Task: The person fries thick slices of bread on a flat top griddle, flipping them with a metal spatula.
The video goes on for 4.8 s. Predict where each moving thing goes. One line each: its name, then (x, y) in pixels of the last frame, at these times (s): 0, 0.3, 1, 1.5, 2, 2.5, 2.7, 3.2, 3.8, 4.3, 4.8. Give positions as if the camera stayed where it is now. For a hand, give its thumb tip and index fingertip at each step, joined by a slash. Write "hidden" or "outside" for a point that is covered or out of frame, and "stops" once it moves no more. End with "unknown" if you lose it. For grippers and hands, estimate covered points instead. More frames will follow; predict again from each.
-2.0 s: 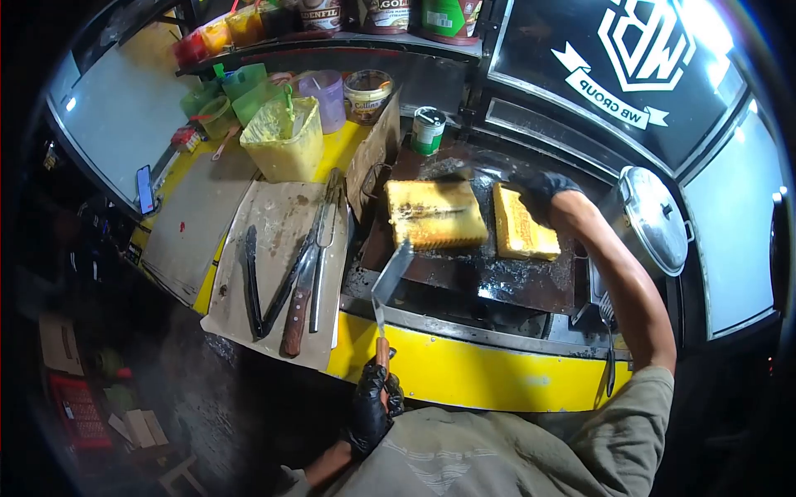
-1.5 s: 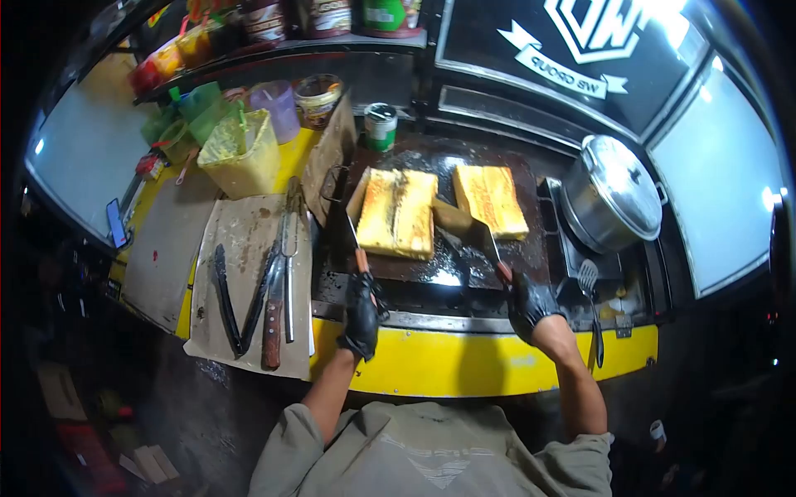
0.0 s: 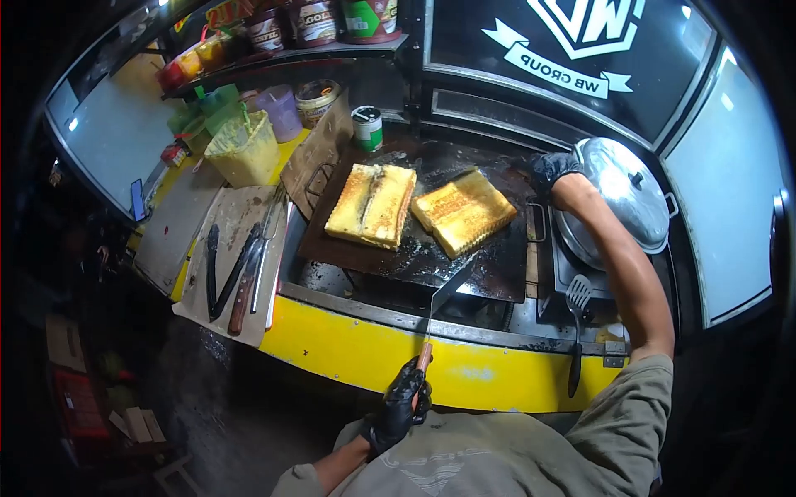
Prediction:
thick toasted bread with dark filling seam: (371, 205) (371, 205) (371, 205) (371, 205) (371, 205) (371, 205) (371, 205) (371, 205) (373, 204) (385, 199) (401, 195)
thick golden toasted bread: (464, 212) (476, 234) (465, 238) (465, 238) (466, 238) (465, 219) stops
metal spatula with orange-brown wooden handle: (433, 308) (407, 283) (391, 274) (383, 284) (392, 280) (393, 272) (375, 273) (293, 270) (311, 253) (324, 230) (302, 225)
wide metal spatula with dark wooden handle: (510, 166) (535, 206) (514, 192) (475, 133) (535, 273) (535, 202) (480, 156) (443, 167) (458, 170) (445, 205) (537, 248)
left hand: (417, 372)/(431, 355) (400, 351)/(410, 332) (377, 348)/(385, 326) (371, 365)/(377, 342) (378, 354)/(389, 335) (381, 340)/(392, 323) (362, 351)/(370, 326) (303, 335)/(313, 323) (323, 317)/(332, 303) (318, 288)/(332, 287) (308, 291)/(319, 294)
right hand: (537, 178)/(521, 167) (579, 234)/(570, 223) (548, 236)/(534, 212) (490, 154)/(489, 151) (551, 344)/(549, 312) (556, 237)/(548, 209) (513, 182)/(504, 165) (480, 178)/(465, 169) (496, 198)/(484, 180) (499, 265)/(480, 234) (567, 315)/(562, 283)

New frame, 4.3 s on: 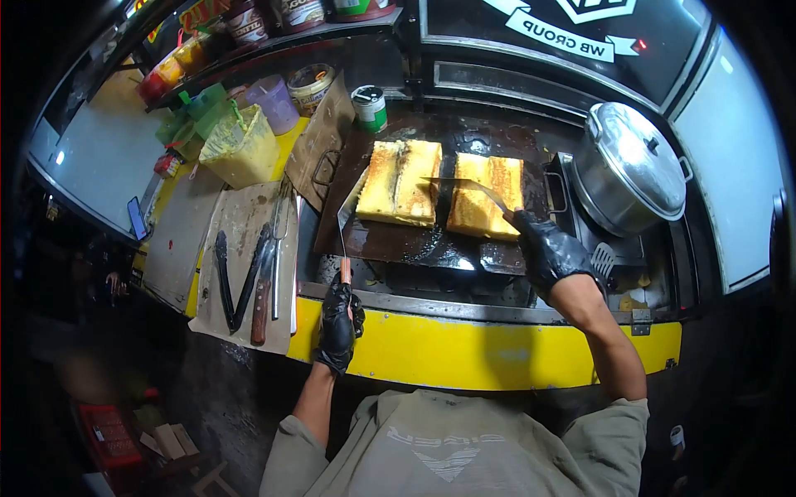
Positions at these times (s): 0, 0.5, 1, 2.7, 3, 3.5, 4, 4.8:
thick toasted bread with dark filling seam: (399, 181) (415, 175) (415, 175) (415, 175) (415, 175) (415, 175) (416, 168) (413, 141)
thick golden toasted bread: (486, 195) (486, 195) (486, 195) (495, 143) (491, 186) stops
metal spatula with orange-brown wooden handle: (341, 224) (317, 222) (388, 210) (494, 132) (467, 163) (378, 181) (361, 168) (362, 127)
wide metal spatula with dark wooden handle: (473, 185) (572, 225) (538, 272) (594, 170) (569, 256) (459, 256) (408, 206) (387, 159)
left hand: (343, 286)/(357, 283) (333, 292)/(345, 294) (377, 275)/(376, 253) (485, 137)/(445, 149) (418, 182)/(431, 177) (344, 214)/(352, 203) (338, 186)/(342, 183) (325, 144)/(329, 140)
right hand: (534, 244)/(512, 213) (606, 293)/(600, 260) (575, 317)/(571, 287) (668, 113)/(636, 110) (637, 268)/(607, 275) (516, 308)/(496, 320) (411, 218)/(415, 216) (466, 107)/(462, 116)

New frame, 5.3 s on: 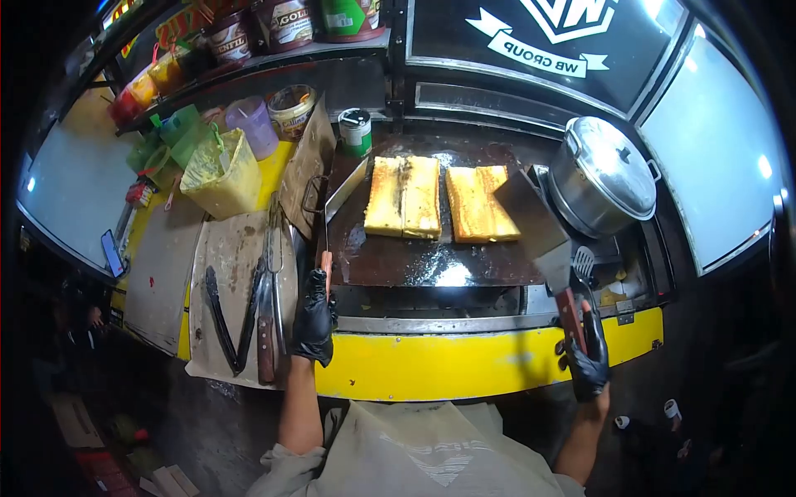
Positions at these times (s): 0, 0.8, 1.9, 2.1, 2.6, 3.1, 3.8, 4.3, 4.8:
metal spatula with orange-brown wooden handle: (328, 217) (348, 226) (342, 260) (339, 263) (318, 283) (321, 291) (327, 289) (329, 293) (336, 280)
wide metal spatula with dark wooden handle: (549, 251) (535, 242) (445, 159) (429, 137) (481, 138) (426, 134) (513, 126) (524, 161) (553, 235)
left hand: (315, 270)/(330, 259) (346, 273)/(360, 276) (341, 318)/(350, 303) (339, 320)/(349, 306) (317, 347)/(326, 325) (323, 357)/(333, 336) (326, 375)/(340, 369) (321, 365)/(340, 370) (326, 343)/(344, 356)
right hand: (571, 340)/(576, 310) (518, 324)/(533, 296) (489, 174)/(469, 159) (467, 149)/(448, 134) (517, 146)/(493, 137) (459, 143)/(439, 132) (554, 141)/(538, 132) (549, 187)/(539, 175) (581, 280)/(567, 260)

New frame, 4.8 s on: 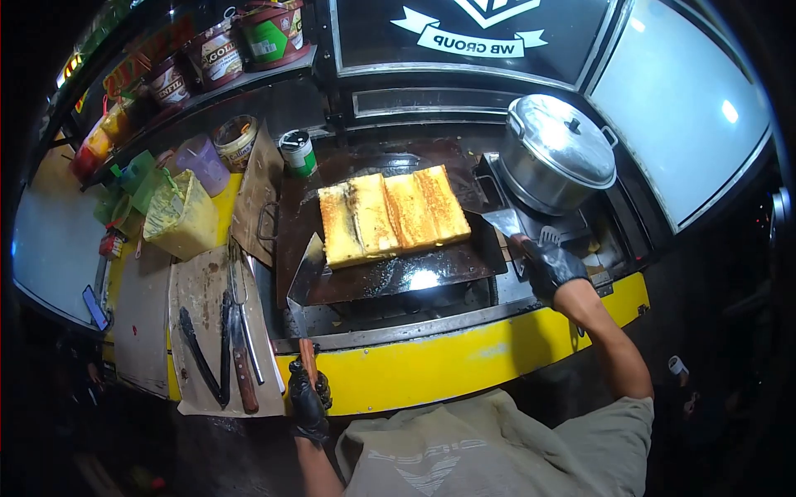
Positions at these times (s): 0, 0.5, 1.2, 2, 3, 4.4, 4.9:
metal spatula with orange-brown wooden handle: (295, 303) (300, 285) (295, 287) (283, 311) (283, 310) (270, 319) (267, 318)
wide metal spatula with dark wooden handle: (501, 222) (494, 224) (380, 147) (400, 154) (384, 147) (305, 183) (299, 184)
left hand: (295, 365)/(315, 375) (301, 345)/(322, 342) (296, 347)/(323, 354) (282, 377)/(300, 361) (283, 373)/(300, 354) (272, 385)/(298, 375) (295, 449)/(293, 437)
right hand: (539, 263)/(520, 245) (530, 282)/(522, 257) (414, 166)/(404, 154) (427, 155)/(426, 151) (397, 154)/(382, 152) (353, 177)/(333, 174) (346, 175)/(316, 177)

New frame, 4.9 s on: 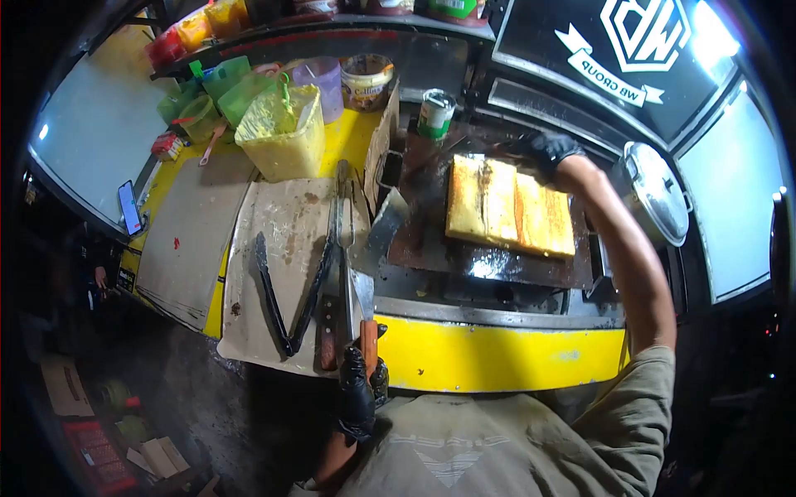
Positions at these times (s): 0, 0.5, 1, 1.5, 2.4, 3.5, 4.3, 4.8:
thick golden toasted bread: (545, 217) (545, 217) (545, 217) (545, 217) (545, 217) (545, 217) (608, 210) (642, 245)
metal spatula with orange-brown wooden handle: (366, 271) (335, 267) (341, 271) (348, 264) (424, 241) (518, 241) (586, 183) (559, 214)
wide metal spatula with dark wooden handle: (479, 147) (475, 174) (478, 196) (497, 221) (549, 324) (606, 319) (646, 231) (643, 273)
left hand: (360, 420)/(356, 406) (339, 424)/(336, 414) (332, 383)/(351, 373) (330, 342)/(363, 330) (402, 303)/(412, 315) (485, 297)/(488, 270) (567, 204)/(543, 212) (544, 232)/(544, 221)
right hand: (531, 159)/(501, 148) (539, 179)/(512, 169) (550, 198)/(528, 189) (563, 225)/(535, 220) (570, 385)/(571, 365) (634, 361)/(619, 363) (674, 209)/(658, 209) (651, 290)/(648, 288)

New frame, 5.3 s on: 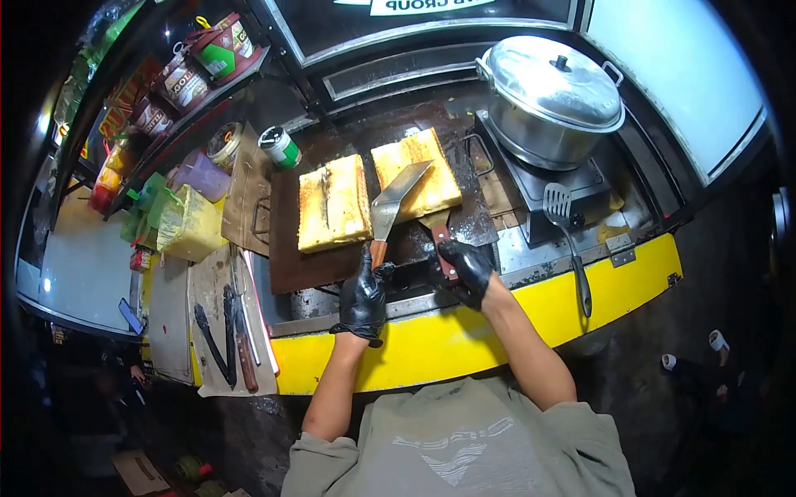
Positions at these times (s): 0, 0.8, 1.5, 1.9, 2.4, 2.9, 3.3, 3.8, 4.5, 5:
thick toasted bread with dark filling seam: (333, 204) (333, 204) (333, 204) (333, 204) (333, 204) (333, 204) (333, 204) (333, 204) (333, 204) (331, 160)
thick golden toasted bread: (417, 173) (418, 169) (407, 175) (408, 175) (407, 175) (406, 176) (399, 178) (392, 176) stops
metal spatula with orange-brown wooden handle: (384, 211) (383, 225) (380, 215) (379, 215) (361, 225) (357, 241) (379, 225) (358, 240) (280, 242) (262, 169)
wide metal spatula with dark wooden handle: (435, 222) (450, 228) (492, 237) (455, 214) (426, 227) (489, 268) (434, 205) (441, 203) (356, 279) (291, 189)
left hand: (381, 268)/(372, 245) (356, 259)/(388, 266) (384, 272)/(377, 246) (380, 277)/(377, 249) (377, 294)/(376, 280) (369, 296)/(386, 288) (409, 277)/(400, 262) (387, 298)/(385, 283) (268, 291)/(263, 272) (226, 185)/(228, 180)
right hand: (444, 246)/(440, 247) (474, 297)/(476, 258) (548, 264)/(544, 277) (486, 238)/(485, 254) (469, 258)/(439, 251) (533, 332)/(514, 324) (457, 229)/(451, 234) (487, 247)/(482, 232) (400, 313)/(389, 297) (301, 146)/(322, 139)

